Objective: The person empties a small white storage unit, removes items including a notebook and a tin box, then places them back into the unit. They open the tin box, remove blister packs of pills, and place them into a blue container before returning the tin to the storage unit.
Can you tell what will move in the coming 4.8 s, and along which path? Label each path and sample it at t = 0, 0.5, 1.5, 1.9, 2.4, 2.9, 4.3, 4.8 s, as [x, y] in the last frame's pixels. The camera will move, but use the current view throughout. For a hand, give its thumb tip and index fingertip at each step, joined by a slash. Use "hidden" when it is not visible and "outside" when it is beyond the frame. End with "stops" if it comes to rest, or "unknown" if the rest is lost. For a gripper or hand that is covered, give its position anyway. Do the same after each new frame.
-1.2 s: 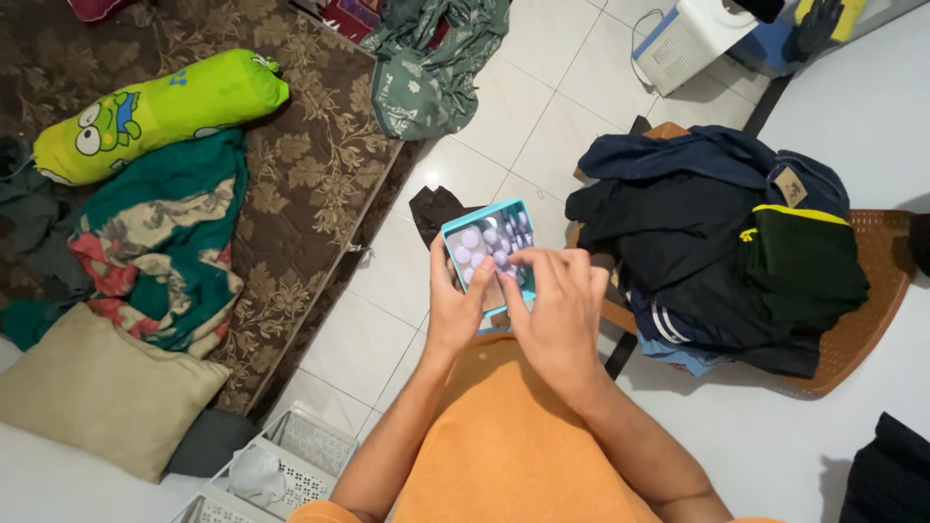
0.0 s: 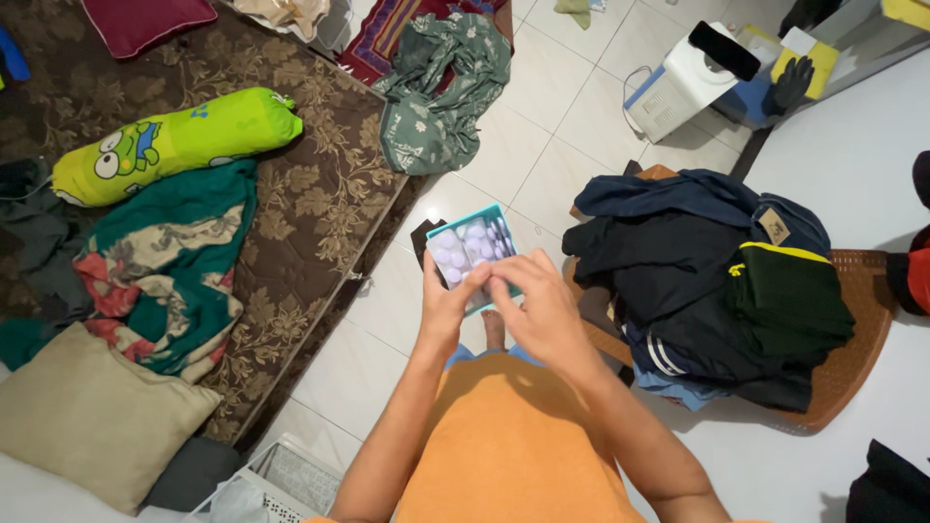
blue container with pill blister packs: [472, 259] [443, 269] [586, 108] [637, 46] outside outside outside outside
left hand: [482, 267]/[458, 238] [459, 277]/[435, 245] [589, 109]/[571, 92] [640, 40]/[620, 32] outside outside outside outside
right hand: [492, 284]/[487, 272] [478, 282]/[479, 262] [611, 114]/[621, 99] [664, 46]/[677, 28] outside outside outside outside

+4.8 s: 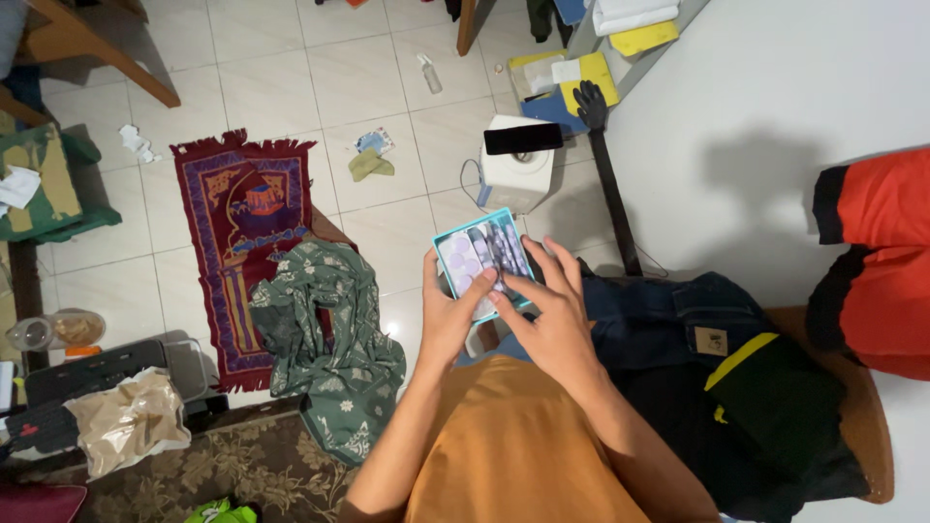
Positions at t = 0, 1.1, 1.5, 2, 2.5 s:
blue container with pill blister packs: [484, 264] [491, 254] [492, 258] [493, 254] [497, 249]
left hand: [491, 270]/[463, 244] [507, 266]/[464, 230] [510, 267]/[466, 233] [512, 265]/[466, 228] [515, 257]/[466, 225]
right hand: [495, 299]/[502, 276] [513, 245]/[515, 209] [517, 248]/[522, 209] [515, 247]/[520, 208] [519, 243]/[529, 212]

